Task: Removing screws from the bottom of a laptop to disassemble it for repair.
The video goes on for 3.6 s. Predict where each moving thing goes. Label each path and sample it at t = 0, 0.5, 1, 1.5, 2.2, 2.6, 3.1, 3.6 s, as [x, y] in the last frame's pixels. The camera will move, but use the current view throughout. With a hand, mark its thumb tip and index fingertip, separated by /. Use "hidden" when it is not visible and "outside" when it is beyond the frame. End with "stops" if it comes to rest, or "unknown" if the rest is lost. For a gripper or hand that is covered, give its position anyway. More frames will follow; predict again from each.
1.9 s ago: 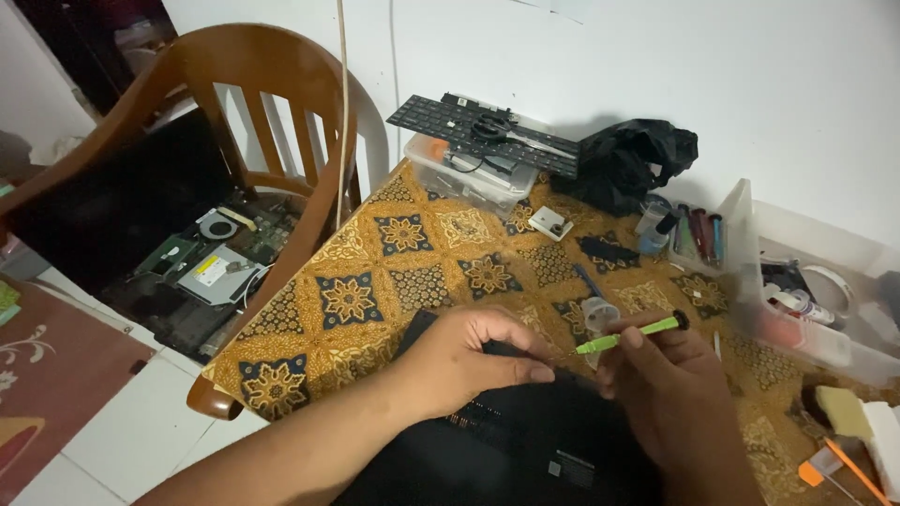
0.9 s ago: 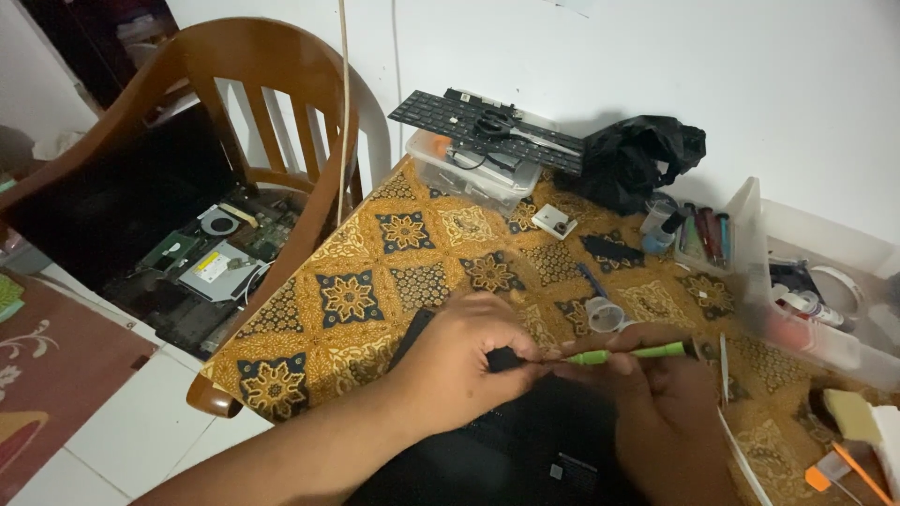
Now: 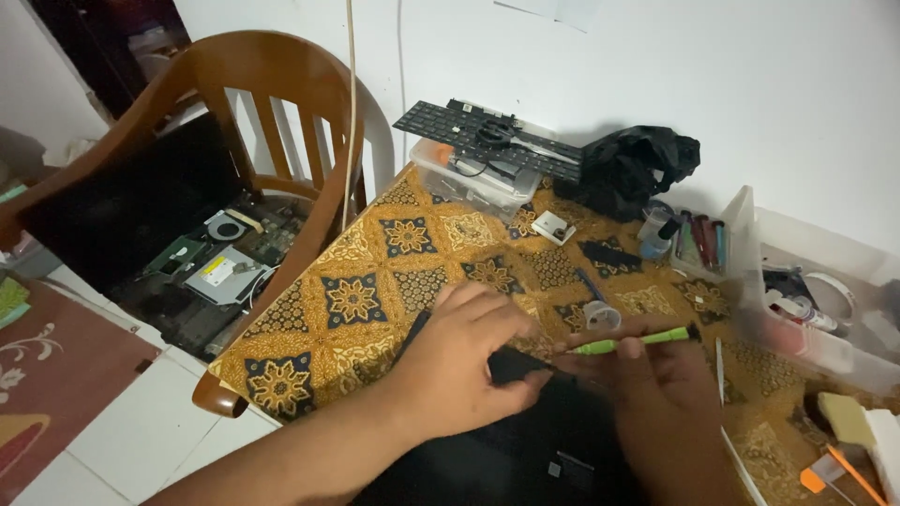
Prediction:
green precision screwdriver: [630, 342] [635, 341] [468, 450] [384, 467] [379, 483] [366, 489] outside outside
left hand: [543, 376]/[530, 343] [325, 404]/[276, 446] outside outside outside outside outside outside
right hand: [621, 335]/[616, 338] [625, 345]/[626, 341] [454, 438]/[463, 449] [373, 458]/[370, 481] [360, 494]/outside [371, 501]/[371, 446] outside outside

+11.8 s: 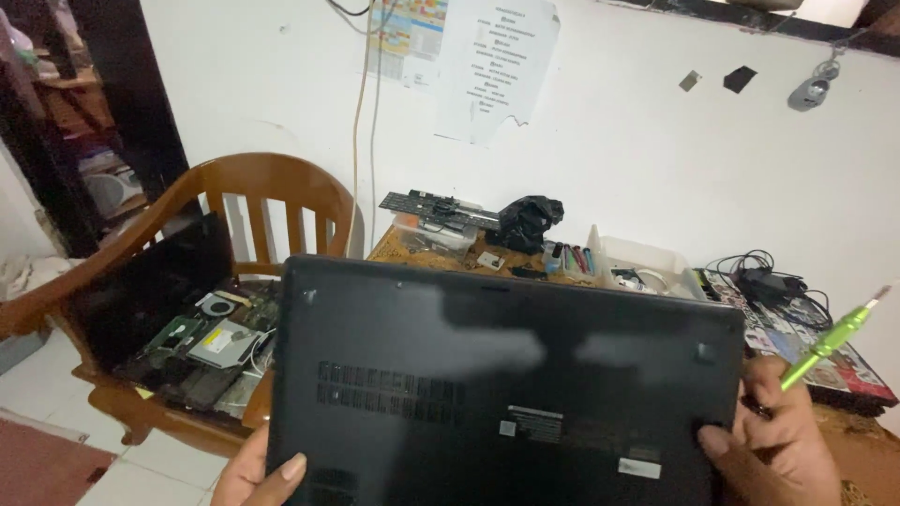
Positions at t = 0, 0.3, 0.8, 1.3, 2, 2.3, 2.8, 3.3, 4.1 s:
black laptop: [509, 401] [506, 398] [505, 401] [478, 310] [468, 330] [510, 303] [514, 297] [489, 315] [434, 278]
green precision screwdriver: [827, 344] [803, 346] [793, 359] [827, 408] [673, 348] [710, 349] [680, 355] [658, 362] [634, 399]
left hand: [299, 448]/[298, 409] [304, 451]/[308, 407] [299, 434]/[317, 392] [305, 476]/[285, 455] [352, 296]/[374, 260] [362, 479]/[442, 405] [503, 421]/[460, 380] [420, 418]/[403, 364] [367, 459]/[354, 493]
right hand: [701, 435]/[751, 395] [691, 415]/[743, 405] [692, 399]/[739, 397] [707, 387]/[712, 367] [620, 436]/[645, 397] [630, 399]/[658, 372] [589, 406]/[626, 394] [575, 434]/[617, 404] outside/[601, 463]

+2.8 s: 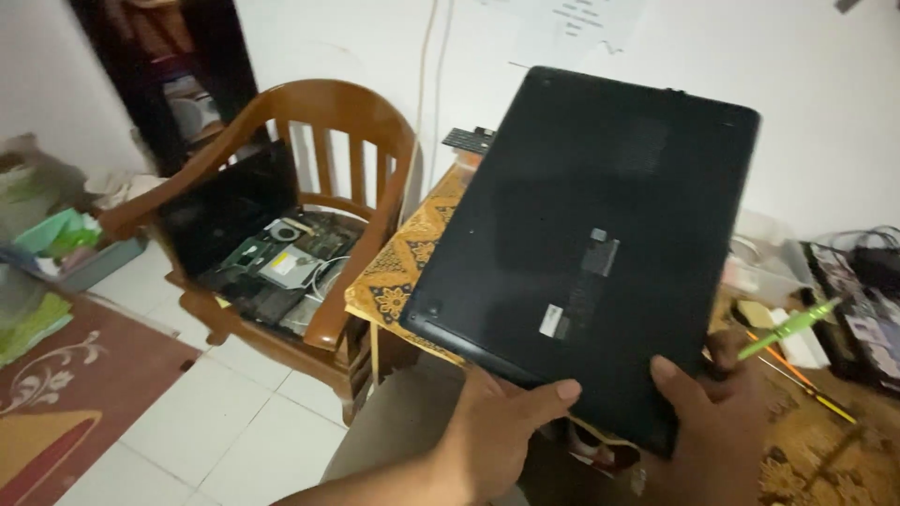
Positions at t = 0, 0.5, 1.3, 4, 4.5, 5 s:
black laptop: [588, 246] [560, 262] [502, 215] [493, 295] stops
green precision screwdriver: [785, 330] [760, 334] [726, 369] [674, 243] [638, 255] [635, 256]
left hand: [564, 372]/[519, 325] [476, 357]/[461, 302] [420, 387]/[405, 415] unknown
right hand: [658, 371]/[705, 365] [643, 396]/[697, 373] [615, 467]/[673, 431] [684, 235]/[681, 240] [646, 251]/[649, 251] [636, 254]/[638, 257]

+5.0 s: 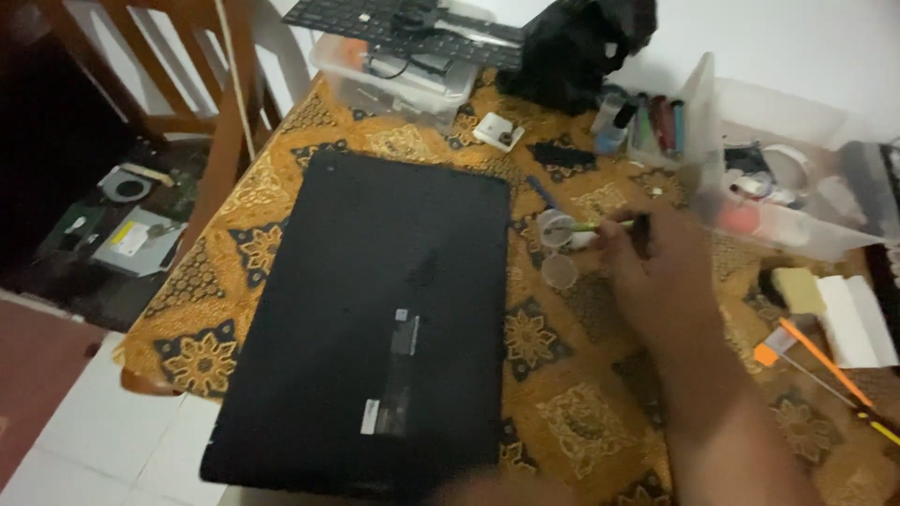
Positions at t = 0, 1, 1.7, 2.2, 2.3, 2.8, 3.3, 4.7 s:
green precision screwdriver: [607, 225] [628, 222] [623, 229] [651, 225] [646, 225] hidden hidden [640, 227]
right hand: [609, 225]/[613, 224] [652, 201]/[643, 204] [652, 204]/[644, 208] [676, 199]/[662, 200] [684, 197]/[669, 194] [554, 245]/[548, 227] [562, 229]/[567, 224] [599, 224]/[610, 222]

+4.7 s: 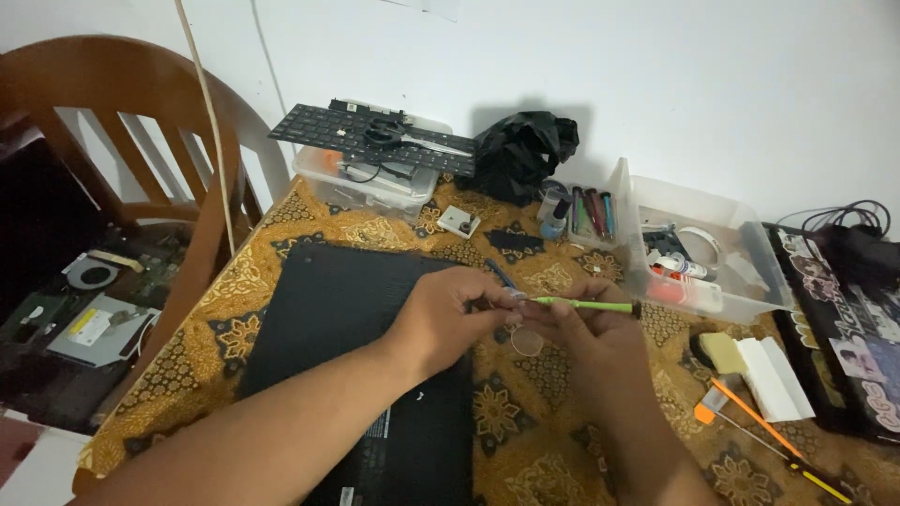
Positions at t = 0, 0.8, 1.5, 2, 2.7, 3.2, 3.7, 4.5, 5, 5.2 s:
green precision screwdriver: [588, 305] [581, 312] [534, 442] outside outside outside outside outside outside outside
left hand: [515, 309]/[514, 311] [515, 313]/[518, 305] [430, 500]/[425, 488] outside outside outside outside outside outside outside
right hand: [554, 303]/[564, 301] [550, 311]/[554, 313] [479, 437]/[481, 449] outside outside outside outside outside outside outside

